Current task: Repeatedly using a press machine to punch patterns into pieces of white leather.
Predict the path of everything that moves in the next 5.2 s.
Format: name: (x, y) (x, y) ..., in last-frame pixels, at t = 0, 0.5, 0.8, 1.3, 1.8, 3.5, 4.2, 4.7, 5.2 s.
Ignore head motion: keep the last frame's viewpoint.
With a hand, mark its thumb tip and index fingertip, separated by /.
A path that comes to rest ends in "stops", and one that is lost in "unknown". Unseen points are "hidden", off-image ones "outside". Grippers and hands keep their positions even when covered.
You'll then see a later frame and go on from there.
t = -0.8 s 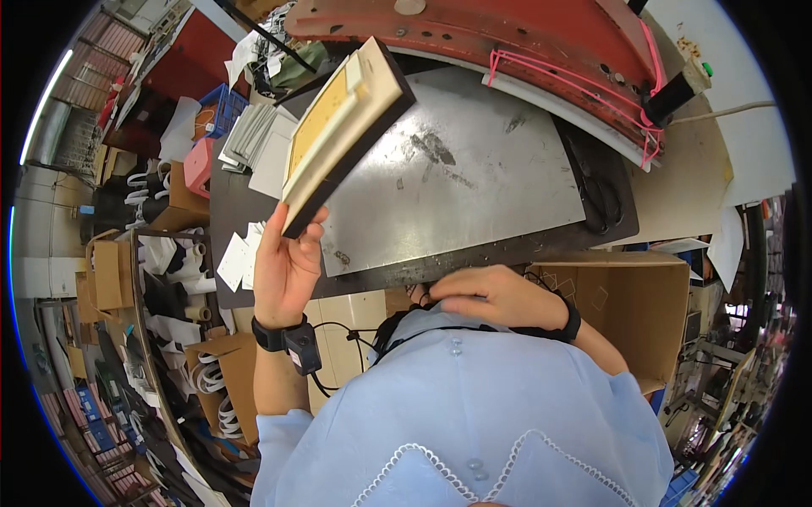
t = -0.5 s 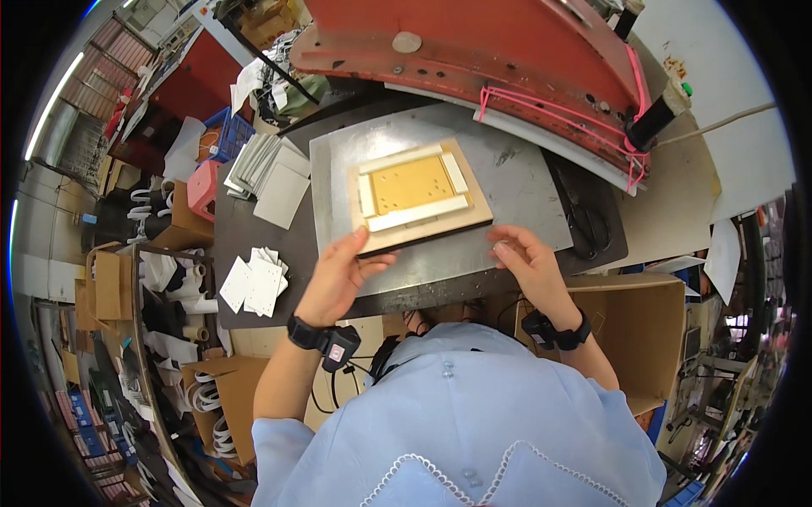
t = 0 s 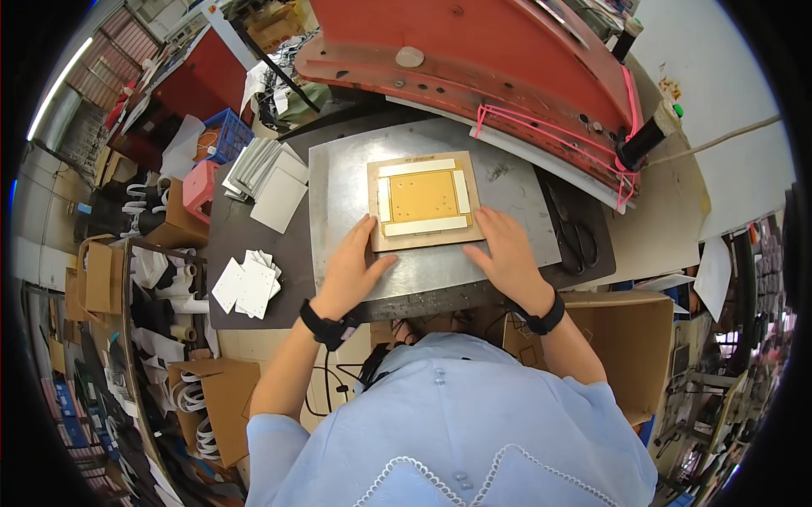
wooden cutting die with yellow pad: (424, 199) (421, 194) (421, 194) (421, 194) (421, 194) (421, 194) (423, 196) (494, 231) (541, 235)
white leather piece: (279, 200) (279, 200) (284, 197) (401, 261) (428, 191) (422, 191) (423, 190) (510, 243) (571, 244)
left hand: (389, 253)/(371, 220) (320, 229)/(300, 208) (267, 216)/(256, 225) (361, 266)/(364, 242) (391, 223)/(387, 200) (396, 217)/(396, 187) (383, 210)/(370, 193) (459, 266)/(445, 216) (439, 221)/(418, 184)
right hand: (474, 246)/(481, 210) (502, 252)/(506, 217) (516, 264)/(512, 248) (447, 257)/(441, 261) (462, 187)/(461, 184) (452, 203)/(443, 190) (457, 199)/(463, 171) (532, 266)/(545, 224) (561, 280)/(553, 251)

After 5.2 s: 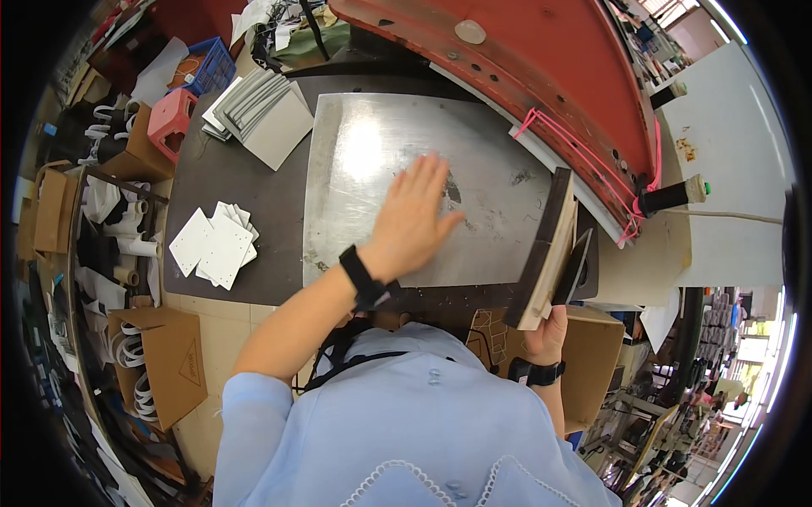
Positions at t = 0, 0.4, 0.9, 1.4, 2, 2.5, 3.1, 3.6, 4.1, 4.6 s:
wooden cutting die with yellow pad: (546, 250) (593, 266) (573, 271) (570, 270) (589, 275) (500, 271) (457, 306) (599, 305) (601, 307) (579, 285)
white leather piece: (574, 266) hidden hidden hidden hidden (520, 283) (470, 310) hidden hidden hidden
left hand: (462, 216)/(446, 169) (476, 351)/(495, 318) (510, 334)/(552, 278) (525, 323)/(571, 252) (524, 351)/(577, 319) (450, 318)/(454, 312) (412, 332)/(415, 341) (470, 458)/(519, 402) (456, 439)/(484, 402) (487, 354)/(514, 309)
right hand: (557, 298)/(552, 268) (580, 285)/(547, 249) (554, 280)/(521, 250) (551, 285)/(505, 257) (565, 283)/(524, 251) (539, 309)/(544, 266) (501, 334)/(506, 303) (581, 303)/(532, 288) (580, 305)/(529, 290) (553, 296)/(510, 280)

